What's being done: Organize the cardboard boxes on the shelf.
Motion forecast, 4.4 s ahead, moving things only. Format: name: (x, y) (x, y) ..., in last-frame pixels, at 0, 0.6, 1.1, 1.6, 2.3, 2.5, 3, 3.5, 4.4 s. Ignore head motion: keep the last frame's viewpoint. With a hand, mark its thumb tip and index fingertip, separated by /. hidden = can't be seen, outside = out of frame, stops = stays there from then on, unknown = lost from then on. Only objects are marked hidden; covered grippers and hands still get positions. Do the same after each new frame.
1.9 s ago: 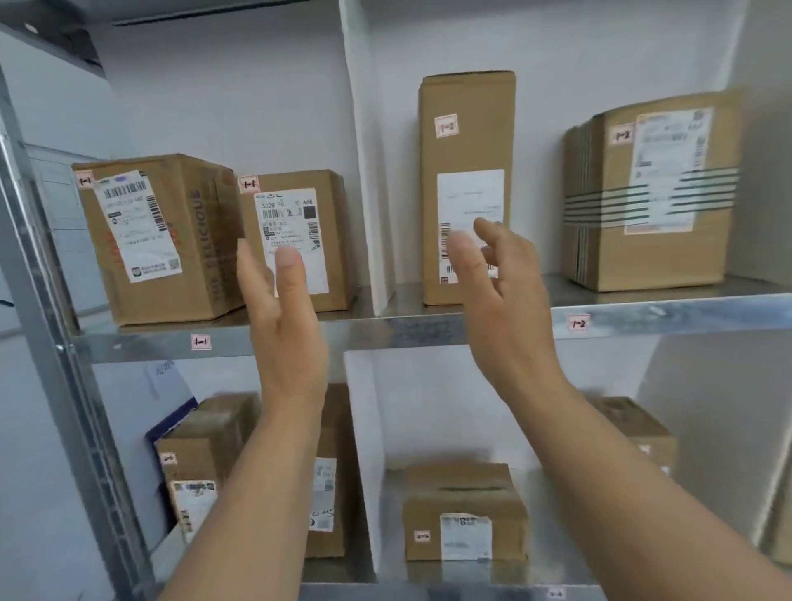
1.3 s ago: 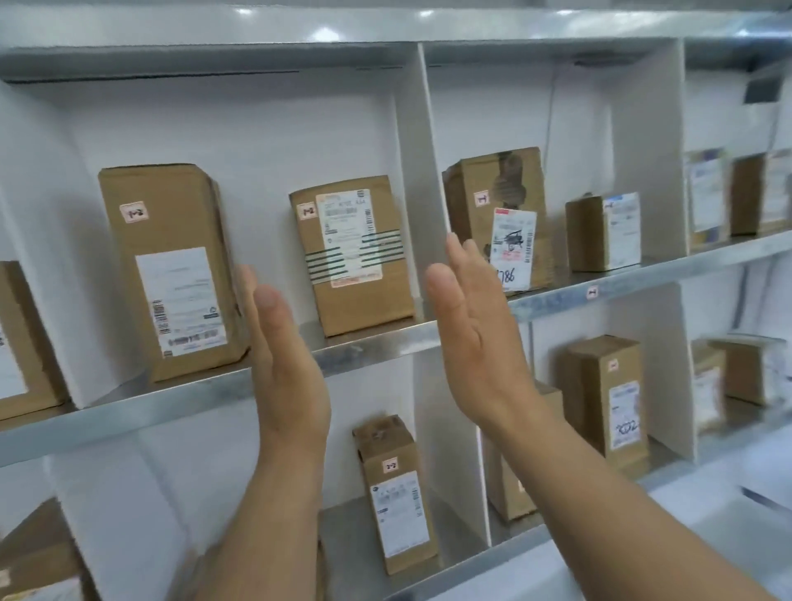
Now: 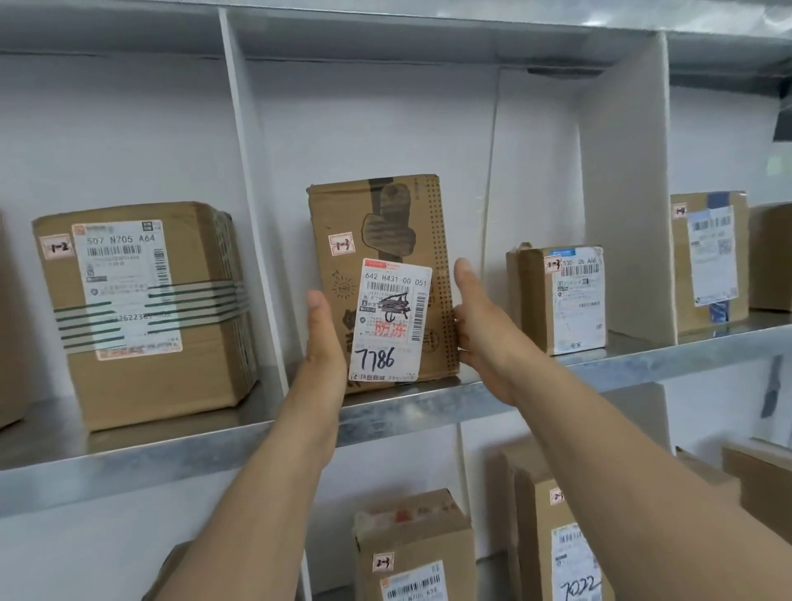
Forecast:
printed cardboard box marked 7786: (384, 283) (373, 279) (350, 293) stops
cardboard box with blue tape: (709, 260) (709, 260) (709, 260) (709, 260) (709, 260) (709, 260) (713, 258) (713, 257) outside
left hand: (320, 285)/(363, 289) (340, 278)/(403, 305) (378, 259)/(363, 253) (729, 284)/(665, 269) outside/(744, 246) (734, 244)/(674, 246) (695, 237)/(675, 266) (738, 232)/(667, 261) outside
right hand: (453, 259)/(417, 297) (445, 264)/(402, 305) (493, 259)/(481, 289) (755, 275)/(720, 302) outside outside (772, 233)/(700, 270) (776, 241)/(720, 270) outside

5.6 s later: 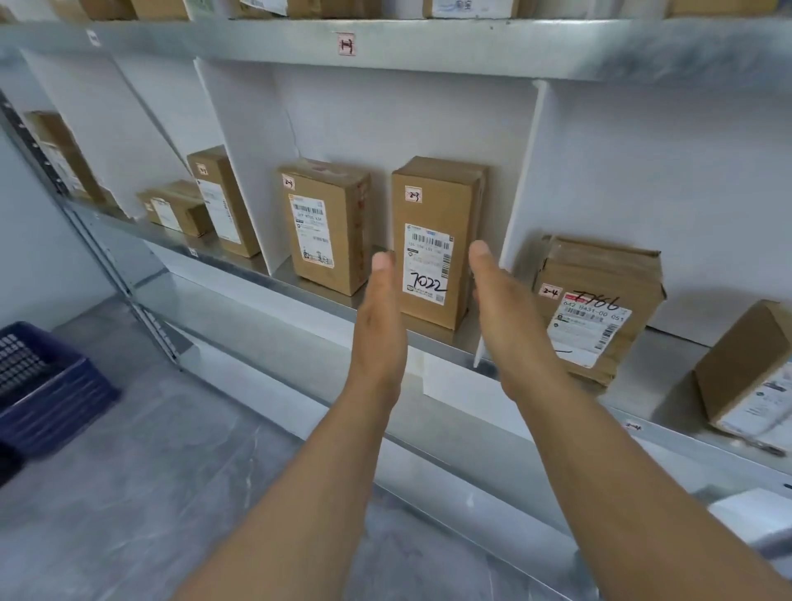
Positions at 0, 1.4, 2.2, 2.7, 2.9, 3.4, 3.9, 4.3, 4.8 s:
left hand: (383, 252)/(401, 240) (274, 217)/(300, 233) (277, 226)/(306, 238) (244, 252)/(263, 259) (171, 252)/(210, 256) (20, 243)/(63, 246) outside outside outside/(9, 173)
right hand: (482, 238)/(451, 253) (336, 283)/(349, 271) (351, 281)/(359, 270) (317, 266)/(352, 273) (240, 241)/(286, 242) (124, 221)/(165, 225) (42, 165)/(80, 174) (26, 155)/(62, 163) (33, 165)/(60, 171)

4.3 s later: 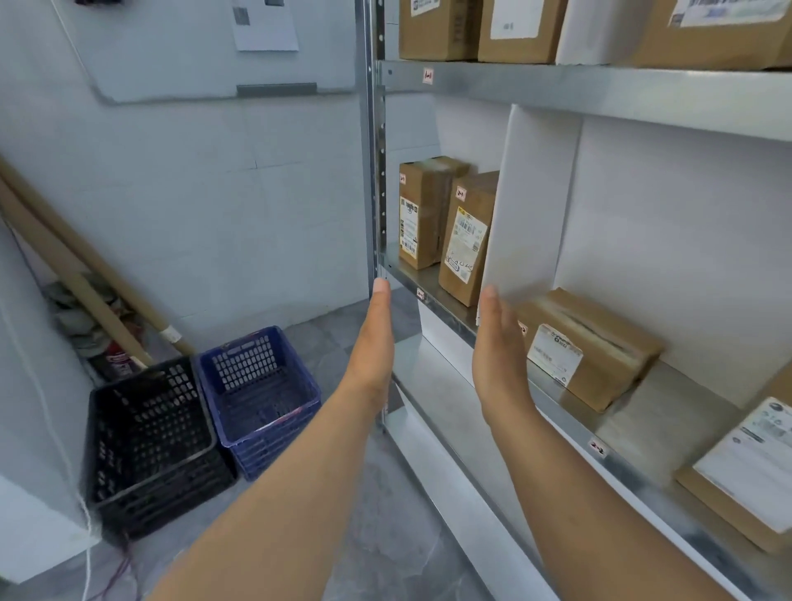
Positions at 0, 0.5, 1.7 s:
left hand: (386, 273)/(383, 280) (374, 231)/(385, 248) (435, 222)/(458, 254)
right hand: (491, 283)/(500, 283) (433, 258)/(448, 264) (461, 291)/(482, 278)

